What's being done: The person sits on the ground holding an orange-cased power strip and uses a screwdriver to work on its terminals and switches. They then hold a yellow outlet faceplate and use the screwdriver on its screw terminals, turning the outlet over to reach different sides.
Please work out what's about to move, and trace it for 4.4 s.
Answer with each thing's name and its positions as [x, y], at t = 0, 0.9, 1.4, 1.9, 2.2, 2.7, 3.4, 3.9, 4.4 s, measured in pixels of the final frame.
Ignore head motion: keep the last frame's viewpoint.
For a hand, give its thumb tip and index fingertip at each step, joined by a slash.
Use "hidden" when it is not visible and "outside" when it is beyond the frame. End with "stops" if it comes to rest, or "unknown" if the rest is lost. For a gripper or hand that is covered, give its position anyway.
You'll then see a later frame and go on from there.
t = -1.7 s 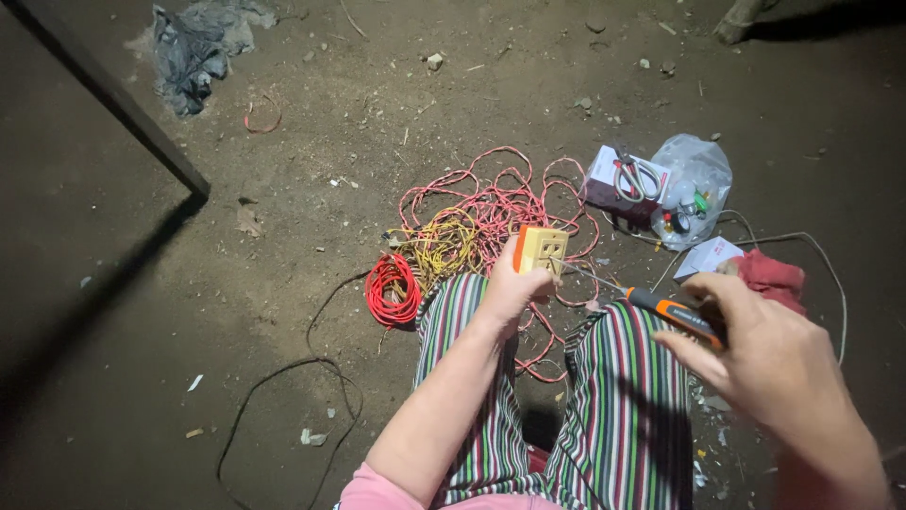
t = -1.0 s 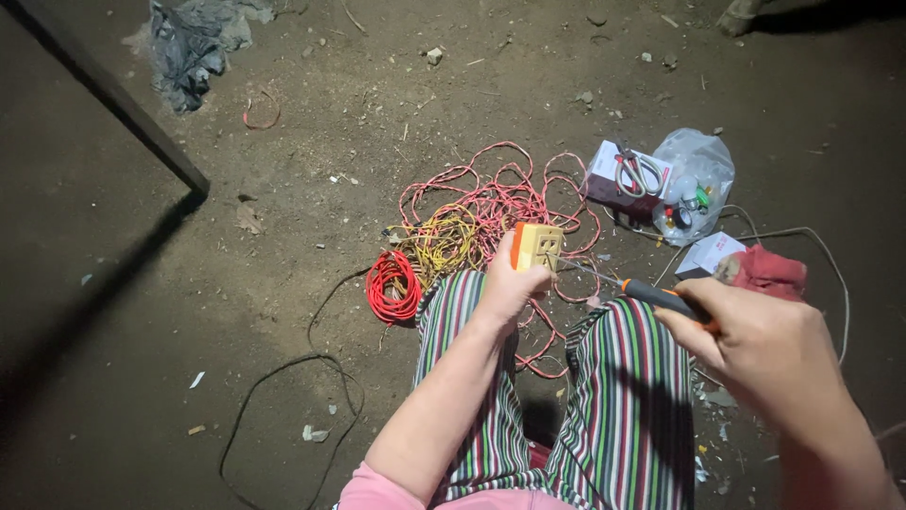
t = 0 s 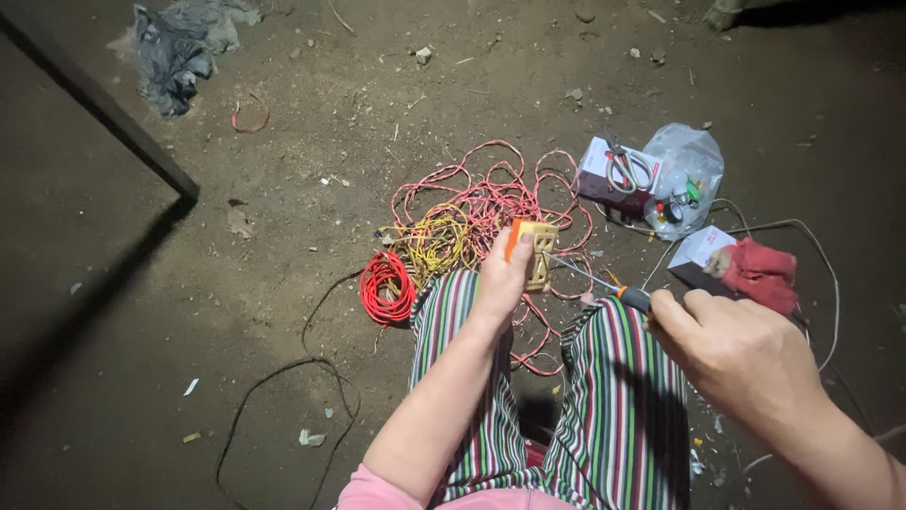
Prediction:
yellow and orange power outlet: [534, 254] [552, 256] [542, 254] [540, 252] [541, 247] [548, 260] [539, 254] [543, 253] [534, 250]
orange and black screwdriver: [630, 296] [661, 315] [641, 310] [635, 316] [635, 320] [642, 300] [635, 319] [636, 316] [703, 297]
left hand: [526, 236]/[536, 230] [568, 277]/[554, 252] [533, 246]/[543, 245] [541, 250]/[543, 248] [551, 256]/[545, 241] [529, 240]/[547, 250] [547, 253]/[545, 255] [549, 253]/[543, 256] [515, 230]/[541, 233]
right hand: [663, 323]/[668, 295] [678, 347]/[699, 315] [695, 330]/[680, 304] [653, 342]/[667, 332] [658, 331]/[655, 355] [688, 329]/[671, 297] [655, 346]/[658, 332] [659, 338]/[657, 336] [692, 322]/[693, 288]

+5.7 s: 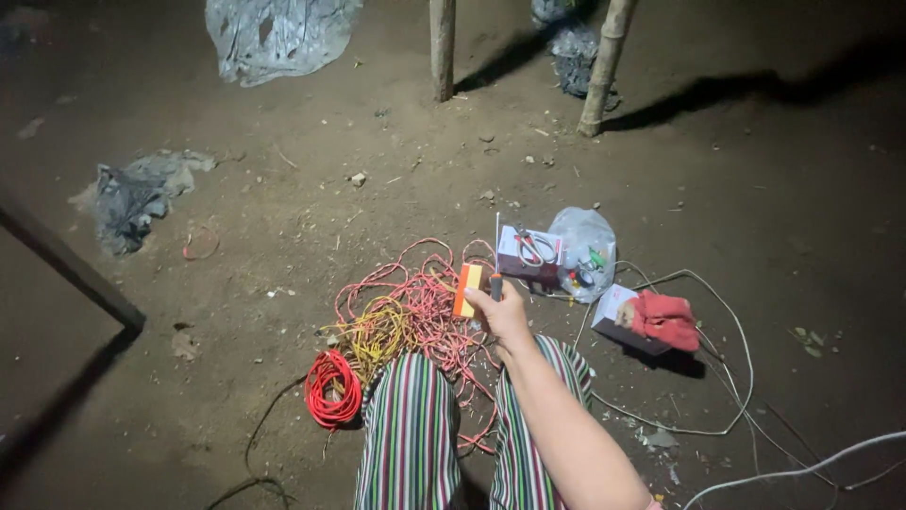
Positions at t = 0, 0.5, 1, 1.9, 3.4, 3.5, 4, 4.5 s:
yellow and orange power outlet: [469, 290] [466, 292] [453, 289] [482, 298] [455, 305] [454, 305] [458, 308] [466, 312]
orange and black screwdriver: [497, 280] [493, 281] [480, 279] [507, 291] [509, 326] stops
right hand: [463, 291]/[478, 286] [459, 292]/[475, 288] [448, 293]/[465, 286] [468, 318]/[500, 285] [532, 351]/[518, 317] [531, 350]/[517, 316] [538, 333]/[525, 311] [537, 333]/[537, 310]

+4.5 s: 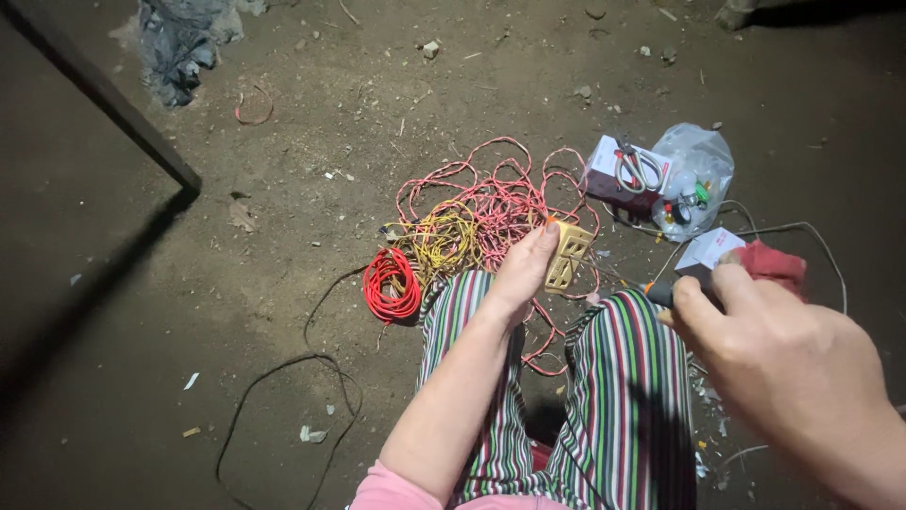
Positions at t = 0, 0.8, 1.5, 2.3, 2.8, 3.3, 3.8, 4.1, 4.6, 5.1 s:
orange and black screwdriver: [654, 290] [659, 294] [657, 288] [651, 285] [647, 288] [651, 288] [645, 285] [647, 286] [640, 280] [639, 275]
right hand: [692, 317]/[703, 288] [702, 329]/[729, 316] [694, 313]/[712, 295] [689, 315]/[699, 288] [691, 328]/[689, 293] [682, 310]/[708, 304] [684, 303]/[699, 289] [679, 296]/[706, 296] [683, 325]/[672, 282] [694, 304]/[681, 264]

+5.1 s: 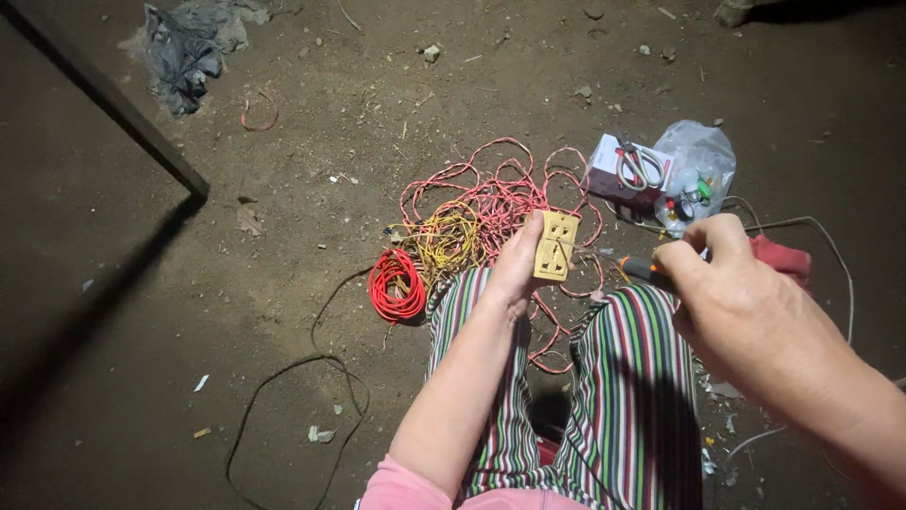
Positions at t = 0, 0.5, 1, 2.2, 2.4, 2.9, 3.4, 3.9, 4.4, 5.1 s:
right hand: [689, 294]/[676, 254] [698, 283]/[673, 243] [704, 285]/[675, 261] [681, 279]/[679, 263] [687, 279]/[677, 261] [681, 278]/[681, 261] [684, 281]/[674, 252] [693, 299]/[658, 259] [682, 285]/[675, 271] [688, 308]/[676, 272]

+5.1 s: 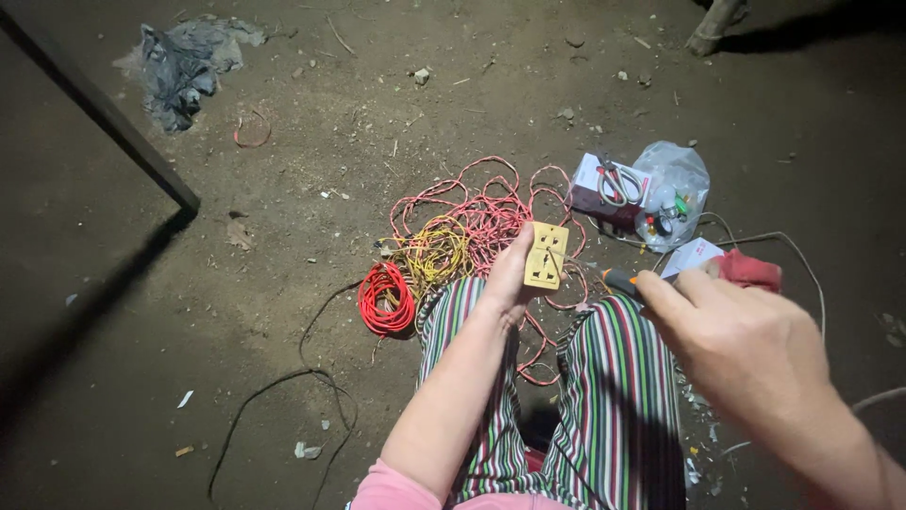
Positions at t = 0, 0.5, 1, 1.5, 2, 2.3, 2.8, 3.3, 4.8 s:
yellow and orange power outlet: [545, 255] [528, 248] [522, 244] [519, 246] [521, 247] [529, 244] [515, 241] [523, 247] [525, 246]
orange and black screwdriver: [617, 279] [636, 236] [633, 228] [606, 232] [614, 224] [615, 234] [617, 235] [591, 231] [600, 241]
left hand: [524, 226]/[550, 239] [501, 222]/[532, 231] [494, 216]/[530, 223] [494, 222]/[518, 226] [491, 218]/[521, 227] [503, 218]/[534, 229] [486, 217]/[517, 226] [500, 216]/[523, 230] [501, 217]/[523, 230]
right hand: [667, 303]/[655, 270] [670, 241]/[693, 221] [718, 223]/[697, 223] [638, 245]/[650, 227] [636, 224]/[665, 208] [640, 242]/[665, 232] [653, 244]/[670, 223] [596, 240]/[627, 219] [576, 242]/[608, 248]

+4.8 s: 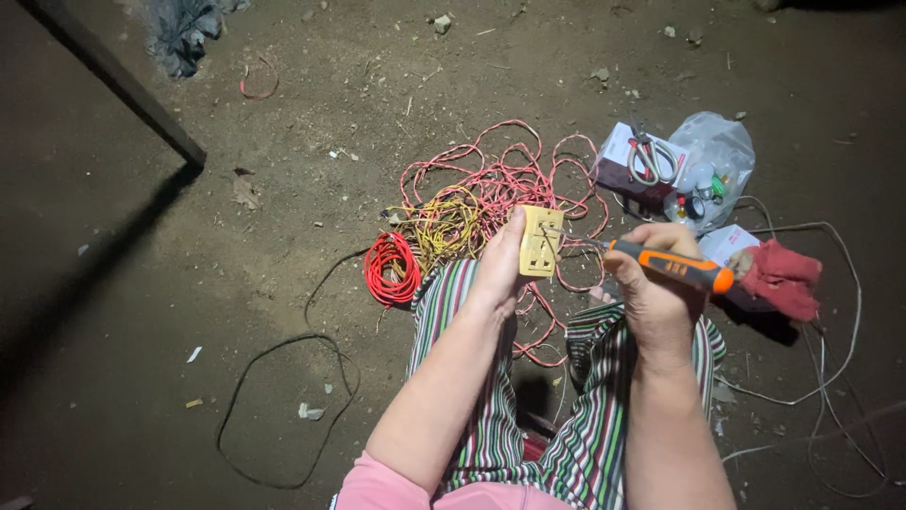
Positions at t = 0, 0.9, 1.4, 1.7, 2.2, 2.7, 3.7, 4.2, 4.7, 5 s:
right hand: [599, 252]/[636, 258] [639, 251]/[665, 277] [643, 251]/[669, 263] [648, 245]/[674, 248] [619, 254]/[665, 228] [616, 247]/[659, 240] [605, 246]/[639, 250] [635, 244]/[656, 218] [614, 244]/[644, 260] [619, 243]/[631, 261]

